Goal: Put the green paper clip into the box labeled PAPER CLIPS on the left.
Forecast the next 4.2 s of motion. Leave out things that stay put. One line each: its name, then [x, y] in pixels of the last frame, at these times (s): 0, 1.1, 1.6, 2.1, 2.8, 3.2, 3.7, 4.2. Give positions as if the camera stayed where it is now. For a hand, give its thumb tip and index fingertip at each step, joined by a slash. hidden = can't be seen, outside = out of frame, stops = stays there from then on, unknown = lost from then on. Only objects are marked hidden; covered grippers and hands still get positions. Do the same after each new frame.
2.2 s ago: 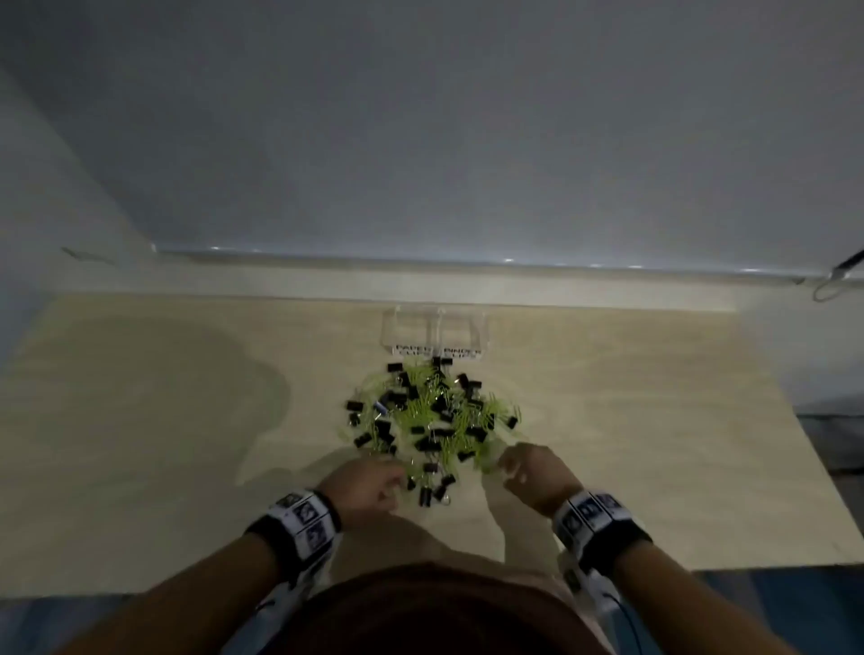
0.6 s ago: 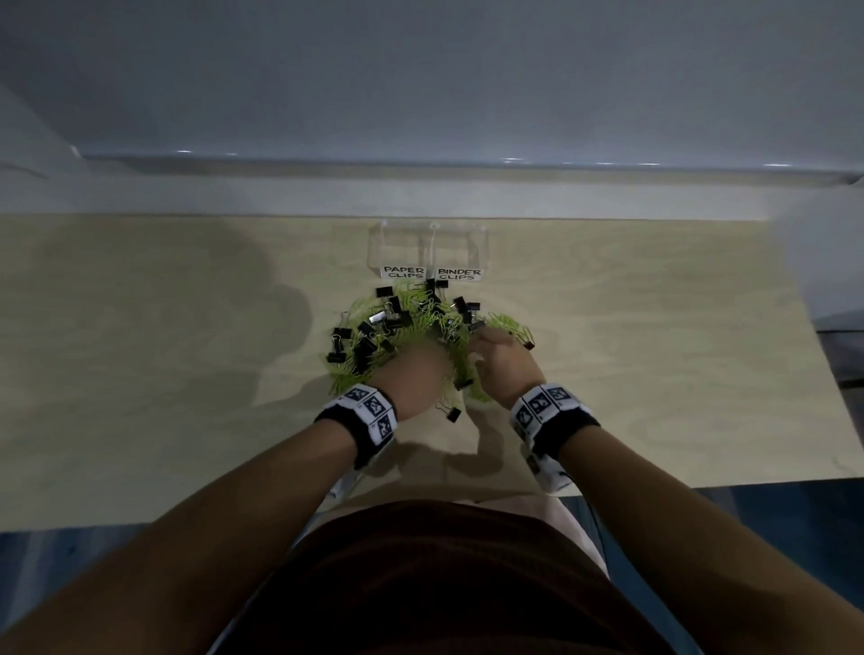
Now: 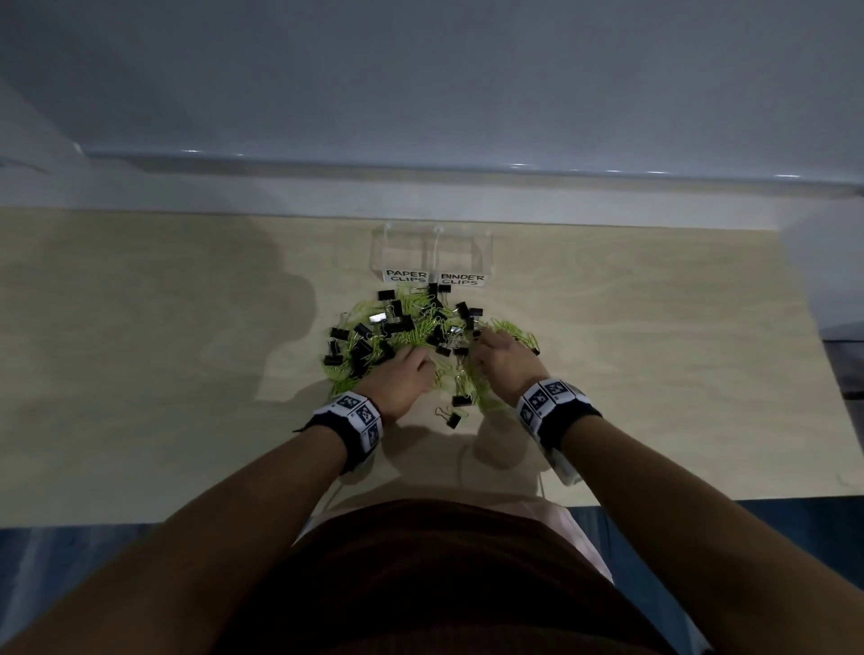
left hand: [421, 382]/[424, 371] [440, 364]/[435, 355] [442, 378]/[429, 367] [412, 324]/[410, 332] [422, 268]/[425, 273] [456, 430]/[454, 402] [449, 410]/[446, 397] [384, 334]/[379, 337]
right hand: [483, 363]/[478, 362] [482, 364]/[478, 366] [477, 375]/[470, 372] [468, 348]/[469, 348] [475, 313]/[462, 315] [457, 408]/[453, 388] [480, 392]/[471, 395] [561, 353]/[548, 355]

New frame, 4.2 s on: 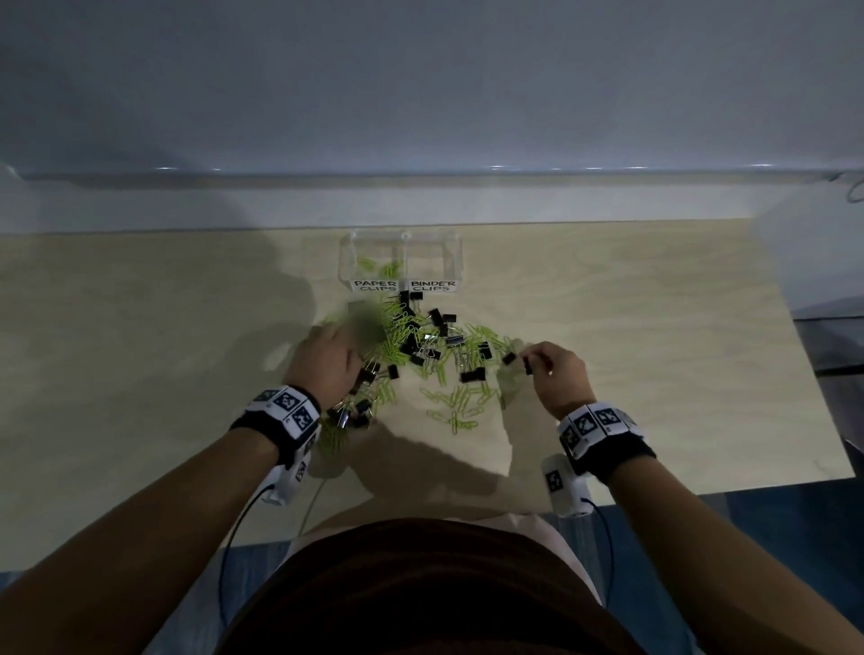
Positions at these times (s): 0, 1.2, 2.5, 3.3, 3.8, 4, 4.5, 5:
bunch of green paper clips: hidden hidden hidden hidden [470, 381] [470, 381] [470, 381] [455, 393]
left hand: [355, 348]/[350, 351] [434, 362]/[442, 353] [390, 336]/[394, 326] [408, 332]/[407, 323] [445, 330]/[464, 315] [439, 326]/[450, 321] [467, 351]/[494, 335] [420, 395]/[438, 361]
right hand: [536, 357]/[524, 358] [510, 365]/[498, 363] [473, 392]/[471, 380] [490, 361]/[476, 340] [531, 364]/[533, 359] [557, 372]/[556, 361] [509, 373]/[511, 371] [502, 372]/[499, 360]

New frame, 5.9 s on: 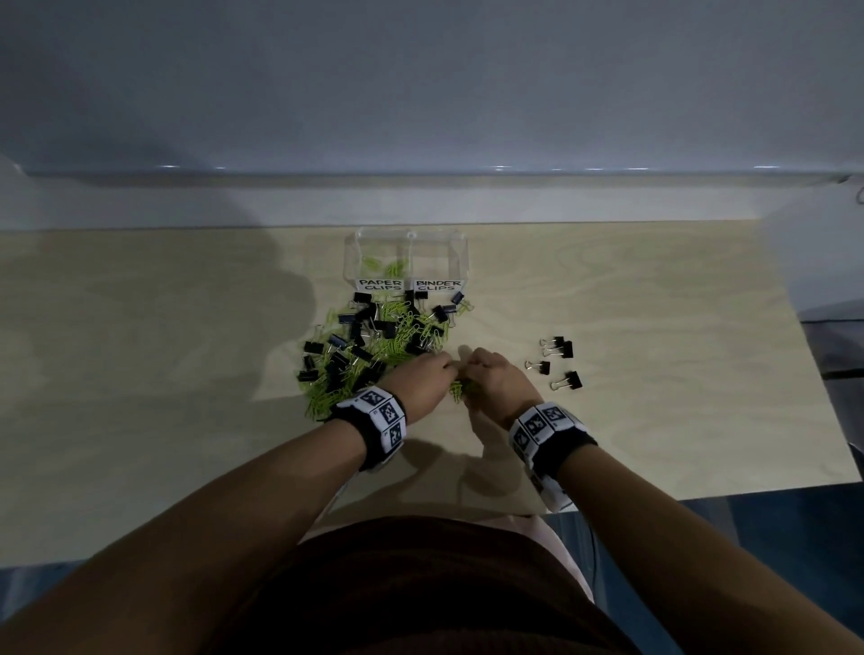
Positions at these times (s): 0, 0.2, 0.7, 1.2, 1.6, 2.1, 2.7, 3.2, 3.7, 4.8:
bunch of green paper clips: [456, 386] [447, 381] [373, 248] [380, 265] stops
left hand: [445, 381]/[455, 367] [431, 377]/[438, 371] [376, 251]/[377, 249] [402, 339]/[402, 344] [439, 404]/[418, 366] [407, 384]/[415, 366] [366, 238]/[371, 233] [410, 364]/[407, 353] [391, 341]/[389, 347] [387, 334]/[380, 321]
right hand: [470, 399]/[461, 381] [465, 386]/[456, 372] [420, 274]/[417, 274] [447, 314]/[433, 318] [456, 399]/[437, 365] [462, 390]/[450, 379] [385, 241]/[388, 241] [438, 366]/[430, 359] [444, 371]/[444, 371] [477, 351]/[468, 351]

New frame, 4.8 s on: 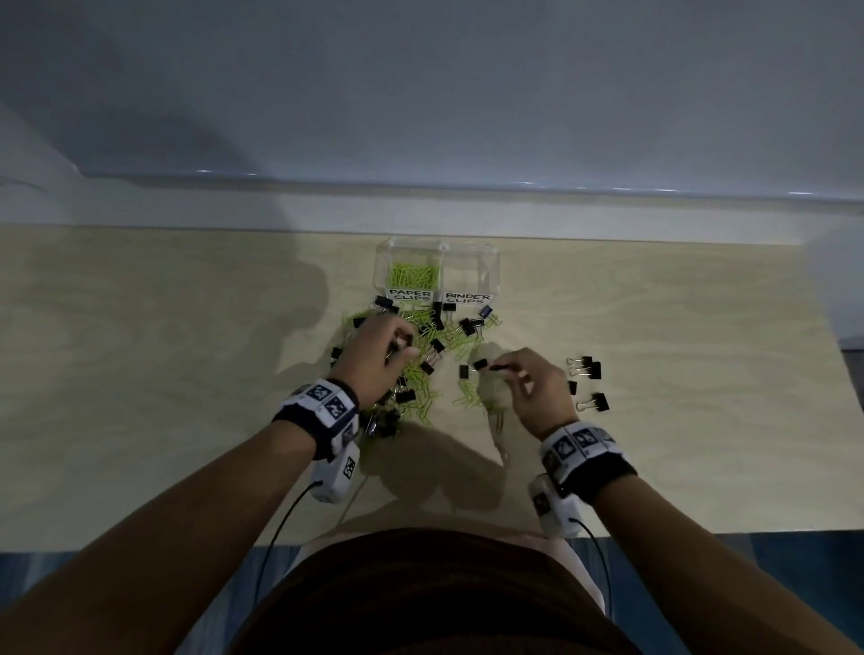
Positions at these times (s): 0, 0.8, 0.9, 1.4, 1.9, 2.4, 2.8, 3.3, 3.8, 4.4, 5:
small black binder clip: [497, 367] [551, 362] [551, 362] [551, 362] [551, 362] [551, 362] [551, 362] hidden hidden hidden hidden
left hand: [416, 346]/[410, 332] [430, 363]/[432, 356] [425, 359]/[428, 355] [407, 340]/[409, 333] [423, 338]/[414, 327] [425, 377]/[423, 349] [415, 371]/[427, 357] [420, 348]/[422, 349] [411, 244]/[407, 239] [465, 336]/[466, 330] [389, 330]/[394, 322]
right hand: [505, 368]/[496, 368] [480, 362]/[480, 359] [487, 359]/[489, 365] [472, 371]/[476, 357] [522, 373]/[529, 365] [467, 401]/[467, 383] [445, 376]/[443, 368] [471, 337]/[467, 338] [456, 266]/[447, 252] [498, 337]/[492, 332] [549, 326]/[547, 330]

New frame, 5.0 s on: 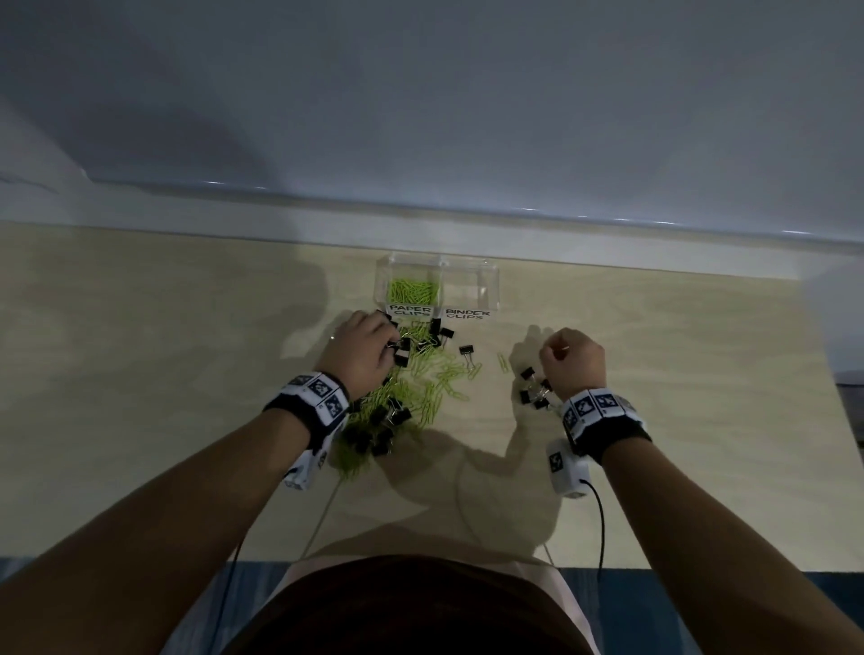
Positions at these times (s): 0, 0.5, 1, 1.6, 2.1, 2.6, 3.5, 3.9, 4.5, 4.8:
left hand: [388, 347]/[393, 339] [444, 347]/[434, 338] [420, 368]/[419, 353] [411, 389]/[410, 365] [430, 408]/[424, 375] [416, 389]/[417, 390] [410, 298]/[413, 290] [427, 423]/[431, 375] [427, 394]/[429, 386] [417, 396]/[437, 386]
right hand: [548, 349]/[545, 354] [467, 353]/[466, 344] [538, 360]/[533, 356] [443, 400]/[432, 379] [456, 411]/[451, 368] [467, 385]/[456, 380] [456, 296]/[442, 287] [461, 424]/[460, 387] [479, 430]/[469, 407] [470, 405]/[463, 385]

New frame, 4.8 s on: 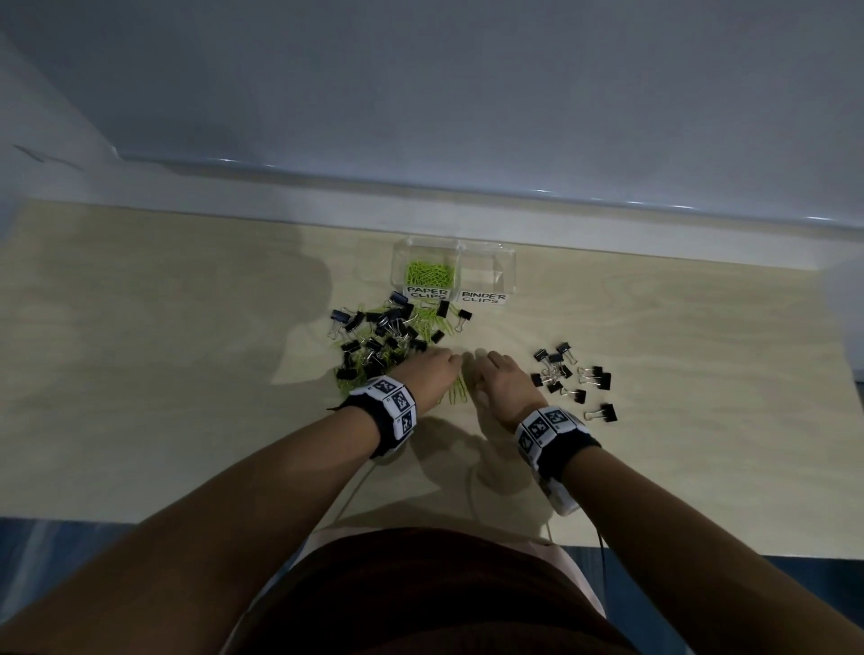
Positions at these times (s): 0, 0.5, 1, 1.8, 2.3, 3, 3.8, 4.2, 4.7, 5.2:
black binder clip: hidden hidden hidden [498, 377] [521, 380] [521, 380] [521, 380] [521, 380] [521, 380] hidden
small black binder clip: hidden hidden hidden hidden hidden [461, 377] [501, 383] [501, 383] [501, 383] hidden
small black binder clip: hidden hidden hidden hidden hidden [401, 412] [410, 408] [446, 399] [489, 388] hidden
left hand: [432, 376]/[451, 367] [419, 266]/[423, 270] [433, 353]/[430, 344] [389, 381]/[393, 367] [380, 428]/[384, 406] [323, 395]/[315, 381] [363, 417]/[363, 403] [361, 450]/[351, 399] [386, 417]/[381, 401] [394, 391]/[393, 392]
right hand: [485, 385]/[478, 366] [460, 268]/[452, 269] [465, 366]/[457, 366] [491, 383]/[495, 374] [418, 389]/[406, 375] [461, 384]/[465, 377] [411, 416]/[409, 410] [467, 394]/[475, 376] [426, 398]/[422, 383] [464, 376]/[456, 377]

